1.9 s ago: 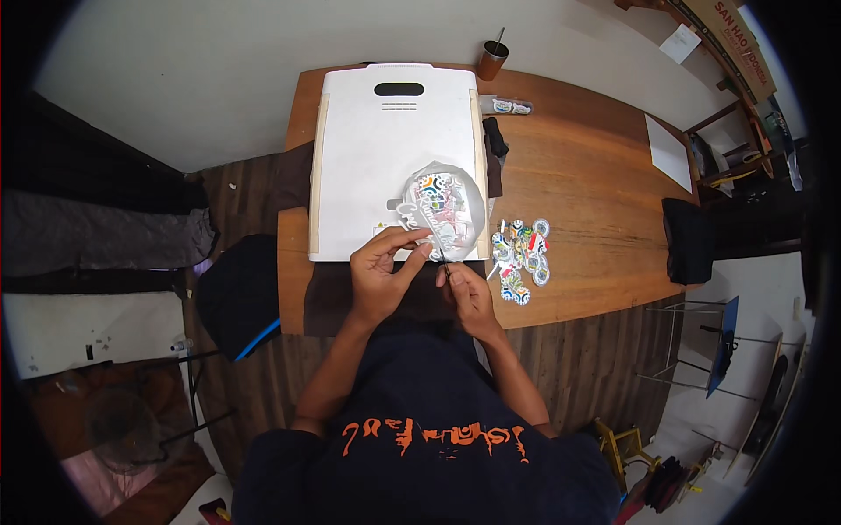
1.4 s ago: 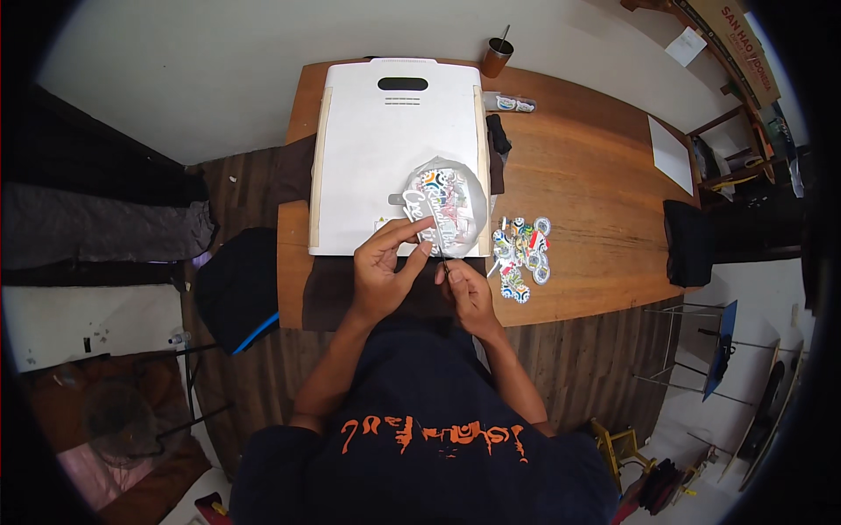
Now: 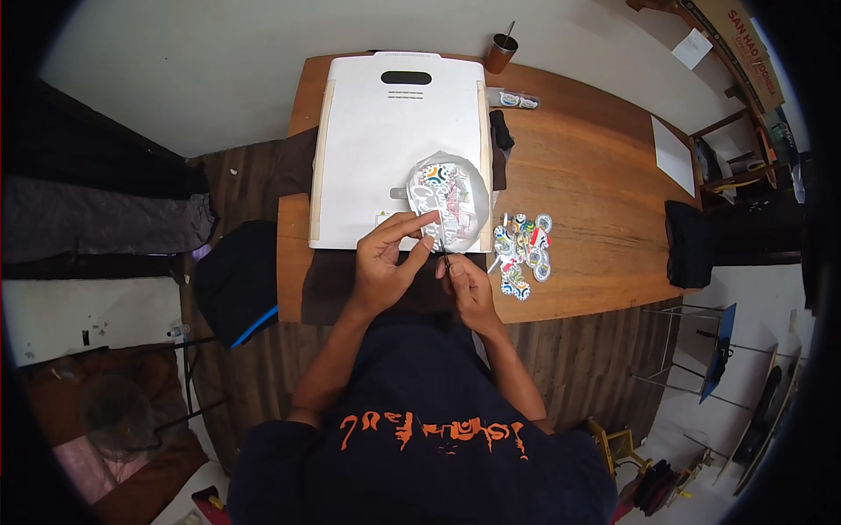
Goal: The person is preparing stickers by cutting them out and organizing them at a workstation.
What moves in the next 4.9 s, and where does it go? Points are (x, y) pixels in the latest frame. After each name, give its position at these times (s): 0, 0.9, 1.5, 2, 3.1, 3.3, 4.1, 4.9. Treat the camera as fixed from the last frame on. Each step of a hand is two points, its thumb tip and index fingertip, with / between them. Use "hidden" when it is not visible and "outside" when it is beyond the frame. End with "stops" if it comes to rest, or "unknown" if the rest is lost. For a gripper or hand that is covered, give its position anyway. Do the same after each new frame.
white lettering sticker: (427, 207) (427, 208) (424, 206) (425, 210) (436, 260) (440, 262) (446, 266) (443, 257)
small black snips: (445, 255) (444, 255) (445, 254) (444, 252) (472, 269) (479, 265) (492, 267) (484, 270)
left hand: (427, 238)/(431, 206) (427, 237)/(431, 206) (428, 238)/(429, 204) (429, 239)/(429, 204) (423, 264)/(421, 242) (422, 259)/(418, 241) (449, 269)/(446, 242) (447, 251)/(441, 232)
right hand: (448, 262)/(433, 273) (447, 263)/(433, 274) (448, 262)/(433, 273) (447, 260)/(433, 272) (443, 268)/(445, 264) (454, 270)/(454, 270) (464, 269)/(470, 256) (471, 273)/(477, 252)

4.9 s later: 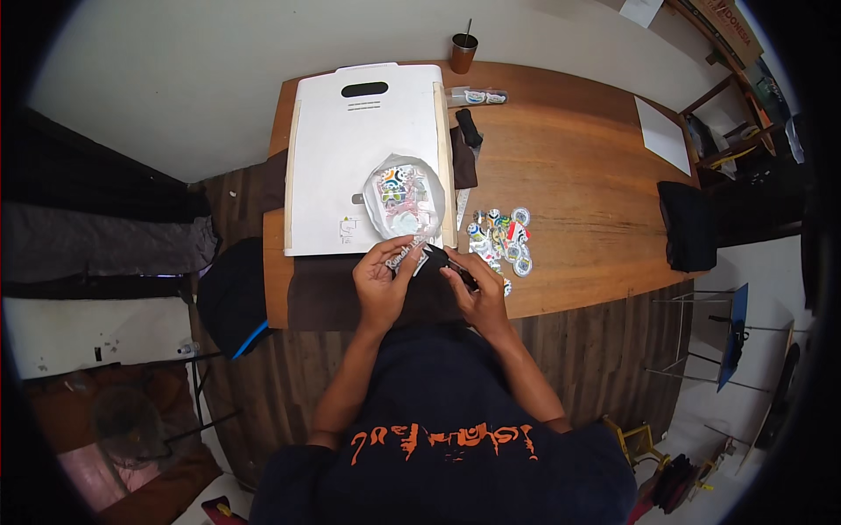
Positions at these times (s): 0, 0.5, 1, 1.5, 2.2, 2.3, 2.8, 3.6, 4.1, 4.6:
white lettering sticker: (409, 256) (410, 248) (408, 243) (408, 240) (408, 240) (408, 239) (401, 228) (400, 217) (420, 246) (500, 211)
small black snips: (453, 266) (451, 253) (447, 248) (444, 244) (445, 244) (445, 243) (439, 234) (442, 218) (454, 250) (521, 220)
left hand: (411, 250)/(404, 232) (411, 244)/(402, 224) (410, 241)/(401, 222) (409, 239)/(401, 220) (409, 240)/(401, 220) (409, 239)/(401, 220) (405, 233)/(398, 216) (403, 225)/(393, 205) (413, 253)/(410, 230) (396, 253)/(394, 240)
right hand: (441, 270)/(444, 249) (440, 259)/(442, 239) (440, 255)/(439, 235) (439, 254)/(440, 233) (440, 254)/(439, 235) (440, 252)/(440, 233) (437, 246)/(435, 227) (436, 234)/(437, 221) (434, 253)/(436, 251) (503, 216)/(505, 213)

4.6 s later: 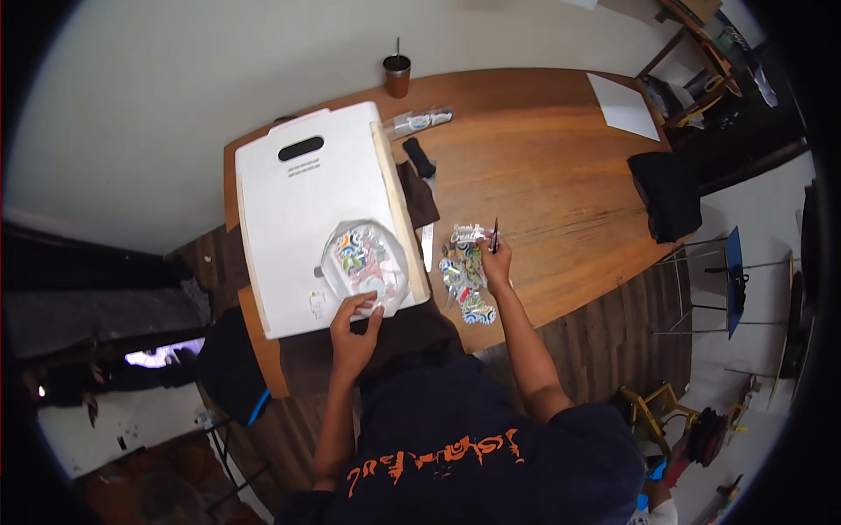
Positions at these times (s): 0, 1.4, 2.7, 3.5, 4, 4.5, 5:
white lettering sticker: (470, 235) (447, 231) stops
small black snips: (494, 238) (468, 258) (468, 270) stops
plastic bag of sticker scraps: (364, 265) (364, 265) (372, 261) (473, 198) (465, 199) stops
left hand: (374, 307)/(369, 295) (348, 317)/(341, 326) (370, 301)/(361, 276) (369, 350)/(368, 344) (357, 343)/(350, 329) (334, 344)/(329, 329) (340, 338)/(331, 314)
right hand: (475, 234)/(477, 230) (458, 259)/(466, 248) (395, 285)/(404, 254) (487, 214)/(501, 208) (391, 320)/(382, 321) (366, 314)/(355, 306) (454, 244)/(446, 234)

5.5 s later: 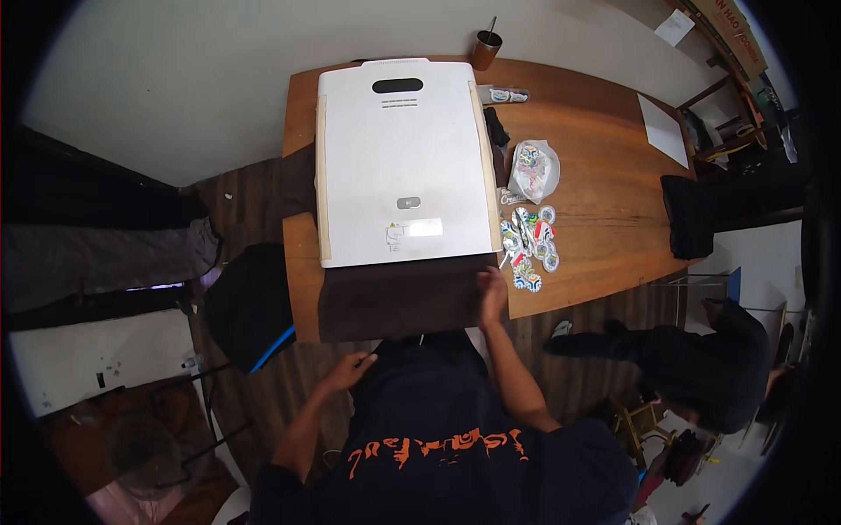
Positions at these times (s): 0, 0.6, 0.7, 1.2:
white heat press lid: (405, 157) (405, 157) (405, 157) (397, 114)
left hand: (371, 357)/(364, 367) (383, 305)/(384, 290) (388, 310)/(392, 292) (365, 208)/(329, 163)
right hand: (494, 275)/(483, 272) (410, 264)/(411, 248) (412, 265)/(412, 249) (418, 215)/(397, 175)

